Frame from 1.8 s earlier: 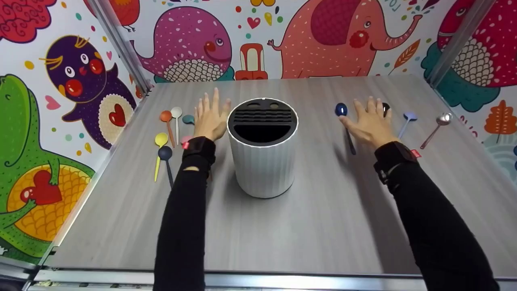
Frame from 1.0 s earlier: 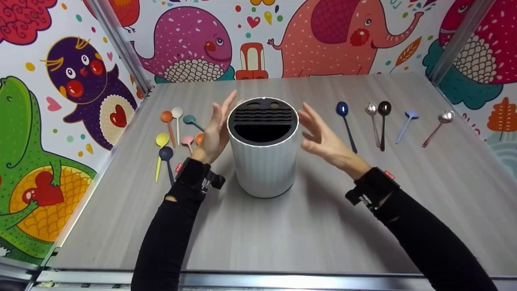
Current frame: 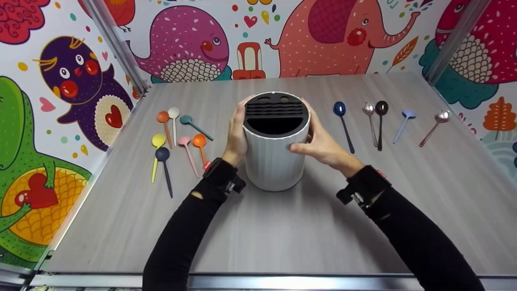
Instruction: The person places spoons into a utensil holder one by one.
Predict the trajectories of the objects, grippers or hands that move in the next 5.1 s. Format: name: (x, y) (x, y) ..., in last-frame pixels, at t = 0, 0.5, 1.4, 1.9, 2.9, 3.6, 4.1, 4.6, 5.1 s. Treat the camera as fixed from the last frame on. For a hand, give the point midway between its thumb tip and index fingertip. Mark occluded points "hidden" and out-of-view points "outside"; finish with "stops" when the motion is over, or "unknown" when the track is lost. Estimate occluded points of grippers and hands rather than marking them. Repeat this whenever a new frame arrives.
white ribbed utensil holder: (275, 142) (292, 132) (300, 125) stops
shiny dark blue spoon: (344, 125) (344, 125) (344, 125) (344, 125) (342, 123) (336, 119) (332, 116) (349, 116) (347, 92)
left hand: (248, 106) (266, 98) (276, 91) stops
right hand: (296, 123) (309, 116) (323, 112) (348, 114) (330, 114) (336, 127) (331, 128) (342, 105) (361, 80)

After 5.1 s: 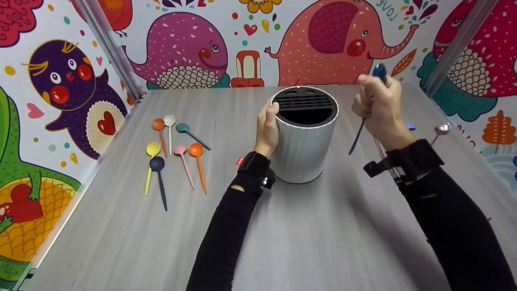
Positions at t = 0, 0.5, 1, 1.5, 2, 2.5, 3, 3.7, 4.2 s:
shiny dark blue spoon: (367, 109) (364, 80) (367, 64) (350, 73) (341, 81) (335, 90) (337, 88) (336, 93) (336, 93)
right hand: (367, 92) (373, 57) (375, 41) (345, 67) (330, 85) (325, 95) (339, 78) (384, 91) (398, 128)

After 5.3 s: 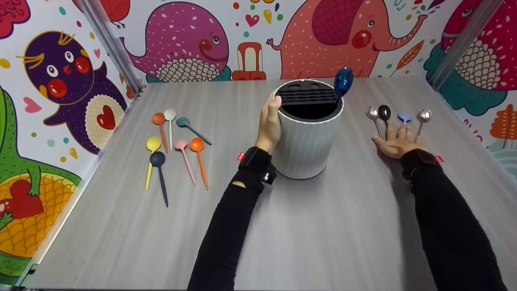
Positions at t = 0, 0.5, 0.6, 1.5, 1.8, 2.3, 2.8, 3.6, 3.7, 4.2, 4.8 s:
black metal spoon: (386, 124) (375, 128) (373, 129) (363, 141) (365, 145) (369, 151) (368, 150) (369, 144) (370, 144) (371, 142) (380, 117)
light blue plastic spoon: (405, 123) (393, 123) (390, 124) (382, 136) (382, 138) (384, 149) stops
small silver spoon: (376, 125) (368, 125) (365, 125) (354, 133) (350, 131) stops
round-bowled silver spoon: (420, 129) (408, 128) (405, 129) (398, 139) (398, 140) (392, 137) stops
right hand: (382, 133) (369, 138) (367, 140) (358, 154) (359, 154) (363, 126) (351, 134) (351, 125) (350, 124) (342, 119) (376, 78)

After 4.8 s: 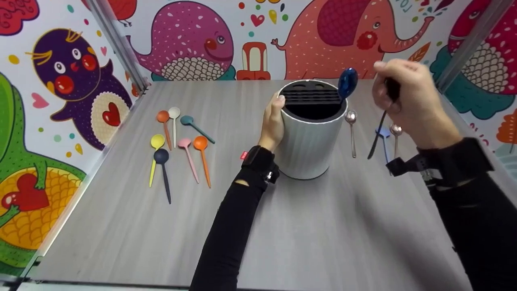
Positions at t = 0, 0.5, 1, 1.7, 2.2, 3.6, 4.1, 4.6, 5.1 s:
black metal spoon: (383, 118) (371, 83) (365, 55) (340, 79) (332, 101) (337, 89) (337, 89) (335, 89) (333, 103)
right hand: (380, 79) (377, 38) (382, 7) (332, 60) (320, 84) (322, 86) (320, 87) (318, 87) (333, 73)

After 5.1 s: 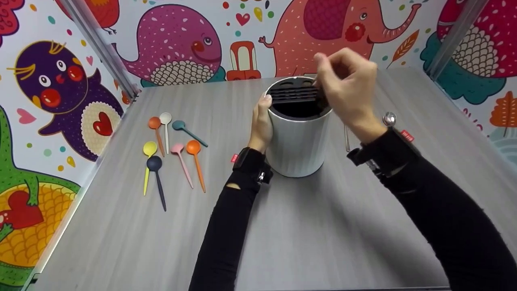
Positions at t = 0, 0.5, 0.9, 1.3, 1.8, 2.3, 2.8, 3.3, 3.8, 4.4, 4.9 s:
light blue plastic spoon: (377, 133) (377, 133) (377, 133) (377, 133) (377, 133) (368, 126) (374, 140) (371, 121) (359, 137) (355, 116) (371, 89)
right hand: (318, 69) (359, 37) (372, 41) (387, 76) (372, 113) (365, 132) (371, 127) (372, 118) (356, 100) (362, 85) (376, 59)

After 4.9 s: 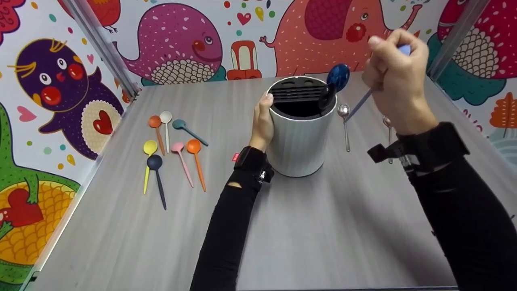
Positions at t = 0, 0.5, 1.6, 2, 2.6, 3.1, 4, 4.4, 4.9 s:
light blue plastic spoon: (375, 87) (377, 66) (342, 83) (335, 94) (329, 109) (329, 104) stops
round-bowled silver spoon: (389, 137) (389, 137) (389, 137) (389, 137) (389, 137) (389, 137) (389, 137) (389, 137) (389, 124)
right hand: (377, 58) (388, 28) (326, 83) (319, 94) (318, 107) (332, 94) (379, 79) (381, 106) (373, 125)

